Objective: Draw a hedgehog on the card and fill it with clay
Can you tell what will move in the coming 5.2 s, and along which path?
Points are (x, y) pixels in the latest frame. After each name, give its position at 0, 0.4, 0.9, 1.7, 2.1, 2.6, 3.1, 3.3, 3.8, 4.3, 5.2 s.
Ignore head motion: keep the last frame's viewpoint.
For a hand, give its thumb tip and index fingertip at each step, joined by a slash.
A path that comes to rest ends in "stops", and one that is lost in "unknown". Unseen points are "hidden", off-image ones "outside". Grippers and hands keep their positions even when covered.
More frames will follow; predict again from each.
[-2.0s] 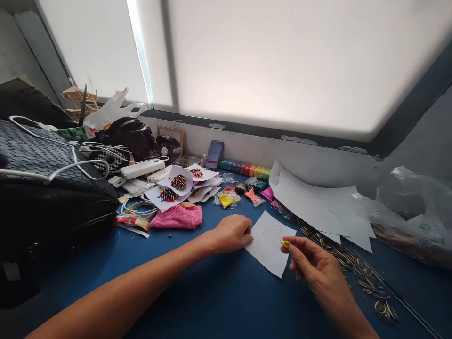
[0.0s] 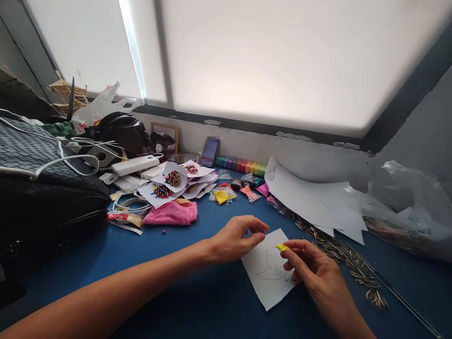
piece of yellow clay: (282, 248) (281, 256) (280, 267) (280, 268) (285, 268) (284, 266) (276, 268) (271, 266) (270, 266) (271, 265) (275, 266)
left hand: (268, 241)/(271, 231) (288, 260)/(277, 274) (282, 265)/(276, 272) (284, 261)/(276, 274) (287, 267)/(278, 279) (267, 282)/(278, 246) (266, 294)/(277, 251) stops
right hand: (284, 247)/(281, 250) (274, 266)/(269, 251) (274, 271)/(269, 263) (280, 273)/(273, 263) (280, 273)/(271, 264) (283, 272)/(280, 264) (278, 272)/(276, 269) (274, 272)/(272, 272) (275, 276)/(272, 274) (273, 279)/(272, 279) (286, 271)/(278, 264)

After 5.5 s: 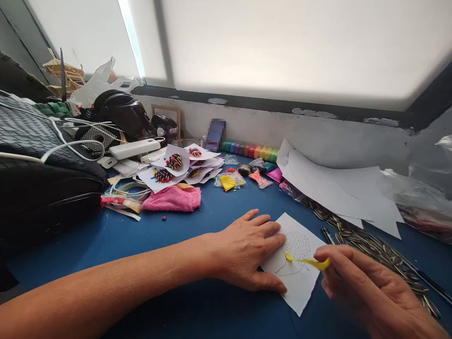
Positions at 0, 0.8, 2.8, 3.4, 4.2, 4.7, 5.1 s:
white card with hedgehog drawing: (295, 262) (295, 261) (292, 253) (297, 254) stops
piece of yellow clay: (311, 262) (291, 261) (301, 268) (295, 260) (303, 264) (291, 259) (283, 261)
left hand: (289, 297)/(291, 241) (296, 303)/(291, 248) (289, 302)/(297, 237) (297, 262)/(300, 263) (313, 272)/(303, 253) (295, 252)/(290, 253) (302, 251)/(303, 252)
right hand: (329, 252)/(310, 258) (304, 276)/(294, 265) (336, 245)/(312, 260) (314, 271)/(303, 259) (313, 262)/(303, 262) (342, 261)/(342, 290) (318, 266)/(303, 268)

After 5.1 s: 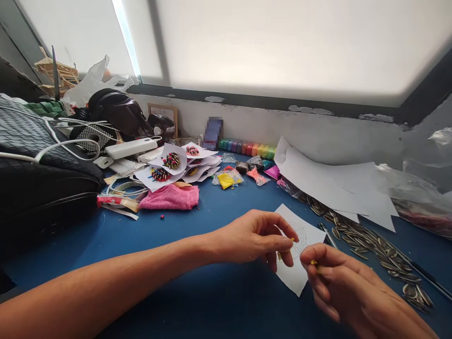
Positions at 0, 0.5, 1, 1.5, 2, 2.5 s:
white card with hedgehog drawing: (295, 248) (295, 248) (295, 248) (294, 252) (297, 258) (296, 258)
piece of yellow clay: (280, 255) (294, 255) (293, 253) (293, 255) (301, 265) (300, 263)
left hand: (299, 245)/(300, 246) (304, 257)/(307, 244) (287, 255)/(295, 227) (287, 287)/(294, 242) (291, 295)/(299, 247) (290, 293)/(298, 244)
right hand: (315, 259)/(301, 262) (311, 251)/(295, 251) (310, 257)/(313, 262) (312, 262)/(313, 267) (309, 271)/(312, 277) (301, 279)/(303, 288)

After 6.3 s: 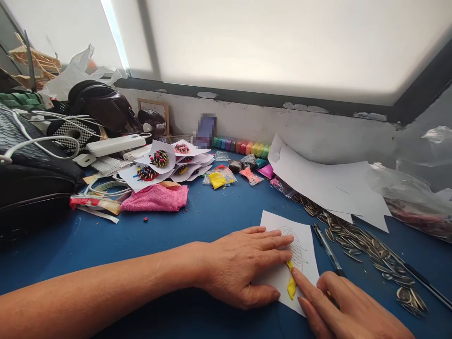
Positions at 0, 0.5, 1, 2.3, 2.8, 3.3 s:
left hand: (279, 303)/(299, 257) (280, 306)/(299, 257) (280, 306)/(298, 259) (279, 308)/(296, 265) (280, 309)/(296, 255) (280, 310)/(290, 254)

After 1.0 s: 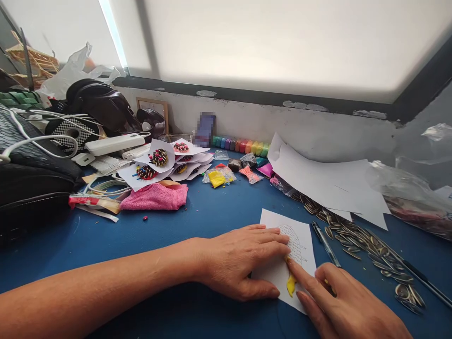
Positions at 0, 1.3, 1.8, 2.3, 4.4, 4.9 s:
white card with hedgehog drawing: (290, 260) (290, 261) (289, 261) (288, 260) (291, 271) (292, 271)
left hand: (280, 303)/(298, 257) (279, 305)/(296, 263) (280, 306)/(296, 252) (279, 307)/(289, 252) (279, 298)/(293, 256) (278, 298)/(293, 255)

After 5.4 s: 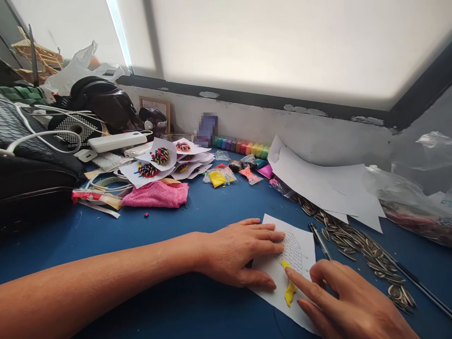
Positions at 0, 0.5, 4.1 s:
piece of yellow clay: (290, 287) (290, 286) (285, 275)
right hand: (307, 303)/(286, 271) (299, 293)/(285, 276) (310, 299)/(294, 270)

